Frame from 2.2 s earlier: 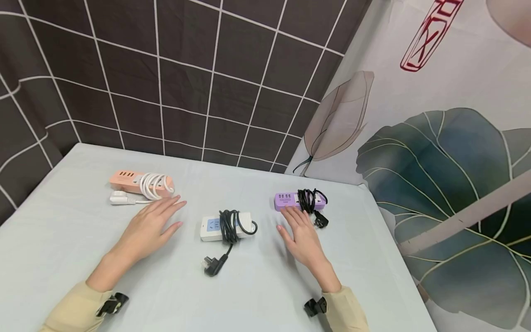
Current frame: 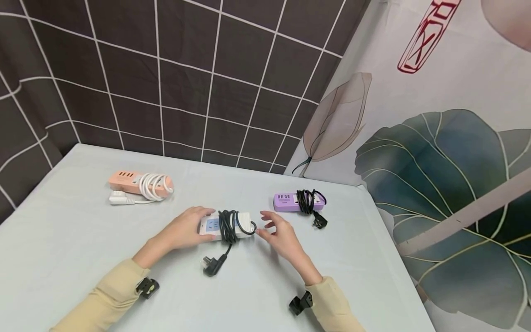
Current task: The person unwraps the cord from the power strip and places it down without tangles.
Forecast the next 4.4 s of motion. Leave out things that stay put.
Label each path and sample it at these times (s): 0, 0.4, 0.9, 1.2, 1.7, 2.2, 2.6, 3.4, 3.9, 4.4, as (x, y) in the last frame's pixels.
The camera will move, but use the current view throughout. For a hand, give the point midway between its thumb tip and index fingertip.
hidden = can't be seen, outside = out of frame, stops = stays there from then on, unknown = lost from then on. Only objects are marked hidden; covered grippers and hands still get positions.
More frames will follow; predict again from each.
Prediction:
right hand: (261, 222) (261, 224) (260, 227) (259, 227) (259, 230) (259, 231) (257, 232) (242, 231) (236, 231) (238, 227)

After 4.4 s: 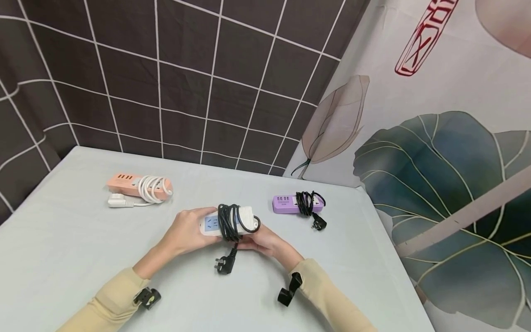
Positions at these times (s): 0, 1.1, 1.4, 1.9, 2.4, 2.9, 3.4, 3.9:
white power strip with black cord: (227, 221) (226, 232) (225, 232) (223, 231) (221, 231) (220, 230) (217, 226) (215, 222)
left hand: (220, 225) (219, 235) (219, 236) (217, 234) (214, 232) (212, 231) (210, 228) (206, 225)
right hand: (237, 229) (251, 223) (253, 220) (256, 220) (260, 223) (265, 228) (268, 235) (276, 240)

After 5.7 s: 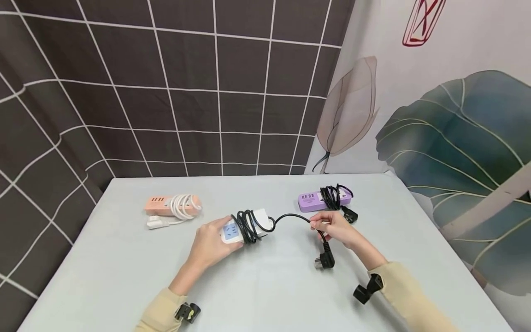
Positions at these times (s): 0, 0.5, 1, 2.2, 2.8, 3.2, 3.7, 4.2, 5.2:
white power strip with black cord: (245, 226) (246, 228) (247, 230) (251, 235) (252, 235) (253, 235) (250, 235) (248, 235) (242, 232)
left hand: (239, 231) (240, 233) (241, 235) (245, 240) (246, 240) (246, 240) (244, 240) (242, 239) (237, 238)
right hand: (314, 224) (314, 219) (312, 211) (304, 193) (306, 189) (307, 188) (311, 187) (319, 188) (336, 201)

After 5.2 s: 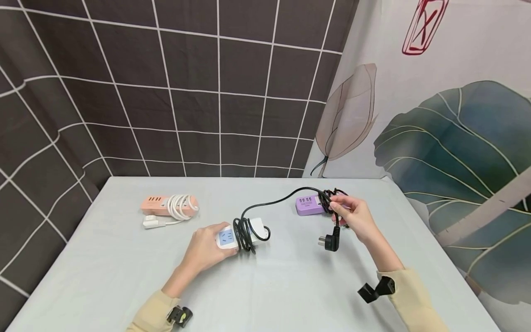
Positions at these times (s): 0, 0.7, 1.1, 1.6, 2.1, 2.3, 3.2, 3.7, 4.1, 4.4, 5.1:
white power strip with black cord: (241, 233) (235, 233) (232, 233) stops
left hand: (236, 240) (229, 238) stops
right hand: (334, 204) (342, 214) (344, 221) (343, 227) (339, 231) (338, 231) (338, 236) (335, 235) (317, 224) (302, 219) (270, 221)

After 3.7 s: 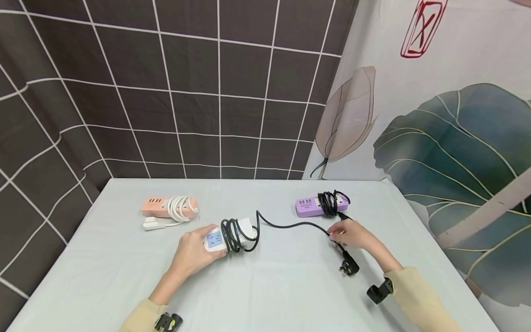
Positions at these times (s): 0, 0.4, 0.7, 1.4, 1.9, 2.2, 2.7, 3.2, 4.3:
right hand: (334, 236) (317, 225) (302, 221) (269, 223) (260, 230) (263, 233) (266, 239) (264, 244) (270, 227)

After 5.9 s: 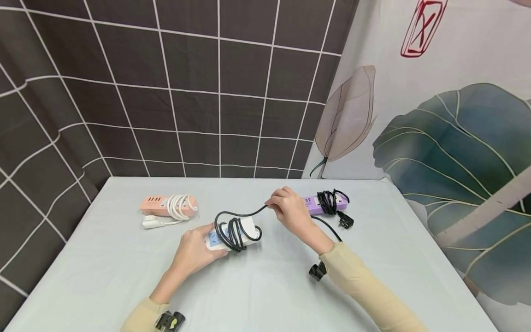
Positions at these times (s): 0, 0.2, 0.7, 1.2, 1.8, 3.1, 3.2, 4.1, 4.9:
right hand: (271, 205) (272, 204) (277, 203) (283, 207) (290, 214) (303, 241) (304, 243) (310, 259) (309, 258)

